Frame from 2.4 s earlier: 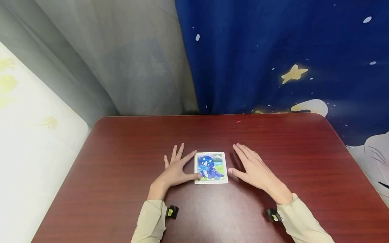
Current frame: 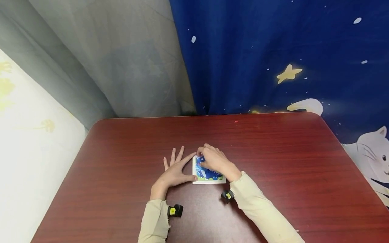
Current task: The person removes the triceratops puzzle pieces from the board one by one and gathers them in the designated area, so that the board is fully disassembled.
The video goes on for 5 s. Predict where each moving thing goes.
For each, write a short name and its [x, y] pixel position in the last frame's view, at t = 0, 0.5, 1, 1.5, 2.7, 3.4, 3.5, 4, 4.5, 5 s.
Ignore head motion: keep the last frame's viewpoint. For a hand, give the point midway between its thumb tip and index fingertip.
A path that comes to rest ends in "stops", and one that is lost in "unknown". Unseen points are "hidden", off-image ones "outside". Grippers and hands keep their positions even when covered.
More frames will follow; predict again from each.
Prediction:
blue and white corner puzzle piece: [199, 160] [199, 160] [199, 160] [199, 160] [199, 160] [199, 160] [198, 160] [199, 159] [199, 159] [222, 150]
right hand: [195, 161] [195, 161] [193, 162] [193, 161] [196, 161] [196, 161] [196, 161] [195, 161] [195, 160] [220, 150]

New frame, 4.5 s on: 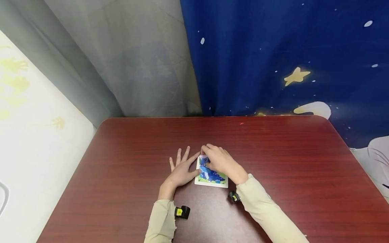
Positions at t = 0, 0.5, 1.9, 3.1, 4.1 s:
blue and white corner puzzle piece: [204, 160] [228, 151] [232, 157] [232, 158] hidden
right hand: [201, 161] [226, 151] [232, 158] [234, 155] [215, 160]

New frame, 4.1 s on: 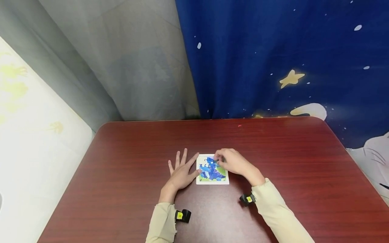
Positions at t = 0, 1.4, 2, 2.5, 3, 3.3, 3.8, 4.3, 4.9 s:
blue and white edge puzzle piece: [211, 160] [211, 160] [211, 160] [211, 160] [211, 160] [211, 160] [221, 156] [241, 155] [242, 158]
right hand: [213, 162] [207, 165] [208, 162] [209, 163] [208, 162] [207, 162] [219, 156] [240, 156] [241, 160]

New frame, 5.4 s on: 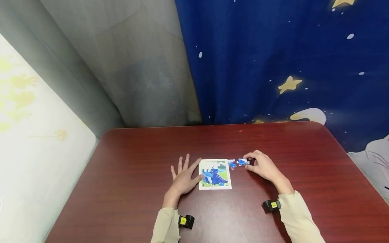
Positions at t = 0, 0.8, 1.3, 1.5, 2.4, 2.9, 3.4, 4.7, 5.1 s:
green and white corner puzzle piece: [221, 165] [221, 165] [221, 165] [221, 165] [222, 165] [223, 165] [223, 164] [256, 159] [256, 160]
right hand: [242, 163] [243, 162] [231, 163] [223, 168] [216, 170] [218, 168] [218, 168] [255, 159] [255, 160]

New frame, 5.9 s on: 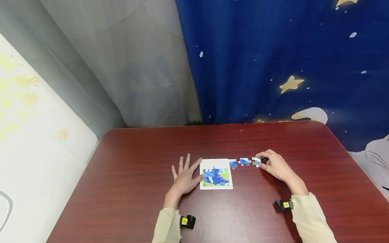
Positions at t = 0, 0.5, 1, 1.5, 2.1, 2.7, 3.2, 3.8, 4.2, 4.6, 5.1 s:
light blue puzzle piece: [208, 173] [208, 173] [208, 173] [208, 173] [208, 174] [208, 174] [208, 174] [207, 174] [224, 163] [239, 167] [237, 173]
right hand: [255, 161] [255, 161] [247, 159] [207, 176] [206, 176] [206, 176] [206, 175] [206, 172] [224, 163] [241, 167] [239, 173]

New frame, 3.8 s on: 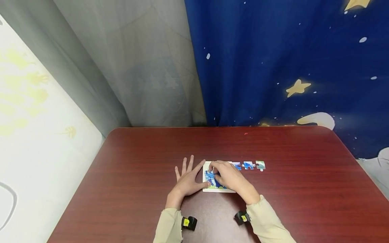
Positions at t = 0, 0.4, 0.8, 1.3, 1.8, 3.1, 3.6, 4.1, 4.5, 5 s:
light blue puzzle piece: [210, 175] [227, 165] [243, 169] [241, 176] [239, 177] hidden hidden hidden hidden hidden
right hand: [209, 174] [228, 165] [244, 170] [242, 175] [240, 177] [216, 177] stops

